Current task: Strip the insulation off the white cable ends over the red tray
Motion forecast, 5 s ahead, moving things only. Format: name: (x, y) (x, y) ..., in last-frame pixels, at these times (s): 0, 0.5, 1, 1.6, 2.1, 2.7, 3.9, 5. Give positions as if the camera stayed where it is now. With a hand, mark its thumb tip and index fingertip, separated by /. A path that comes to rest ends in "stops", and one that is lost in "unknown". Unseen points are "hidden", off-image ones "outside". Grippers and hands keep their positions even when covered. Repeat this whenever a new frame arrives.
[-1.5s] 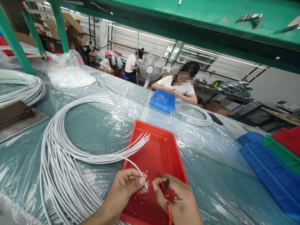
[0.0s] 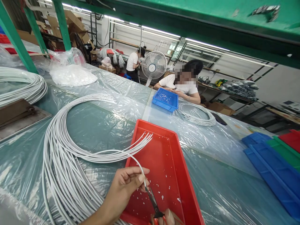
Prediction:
orange-handled scissors: hidden hidden (168, 199) (160, 197) (157, 194) (165, 200) (164, 183) hidden
white cable: (131, 156) (129, 153) (131, 162) (123, 168) (119, 174) (122, 170) (126, 171) hidden
left hand: (147, 174)/(150, 171) (146, 173)/(149, 171) (148, 176)/(150, 174) (148, 179)/(150, 176) (147, 180)/(150, 180) (148, 179)/(150, 177) (152, 185)/(157, 185) unknown

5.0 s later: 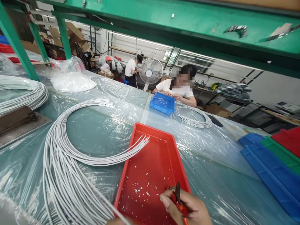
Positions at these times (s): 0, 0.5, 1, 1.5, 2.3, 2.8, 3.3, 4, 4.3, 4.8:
orange-handled scissors: hidden (160, 158) (154, 149) (159, 152) (160, 199) (165, 200) (170, 201) (172, 192) (168, 191) (155, 158)
white cable: hidden hidden (127, 162) (130, 163) (131, 164) (132, 161) (132, 164) (132, 165) (131, 167) (131, 168)

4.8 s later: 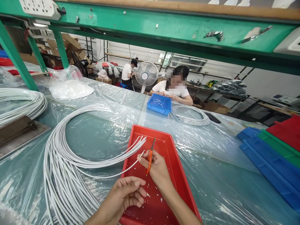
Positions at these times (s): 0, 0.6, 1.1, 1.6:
orange-handled scissors: (150, 158) (142, 207) (162, 195) (164, 186)
white cable: (127, 169) (124, 170) (129, 161) (129, 160)
left hand: (141, 180)/(146, 184) (138, 177)/(138, 193) (138, 168)/(143, 173) (135, 165)/(142, 170)
right hand: (139, 155)/(145, 157) (148, 203)/(136, 200) (149, 196)/(154, 202) (142, 186)/(153, 193)

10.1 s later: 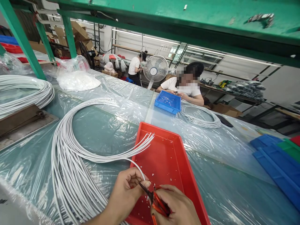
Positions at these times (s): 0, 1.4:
orange-handled scissors: (155, 200) (168, 192)
left hand: (152, 182)/(146, 187) (147, 173)/(143, 180)
right hand: (161, 207)/(160, 212) (161, 190)/(159, 190)

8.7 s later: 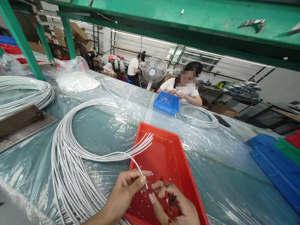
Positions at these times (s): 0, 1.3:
white cable: (133, 159) (125, 175)
left hand: (147, 176)/(151, 172) (151, 183)/(147, 183)

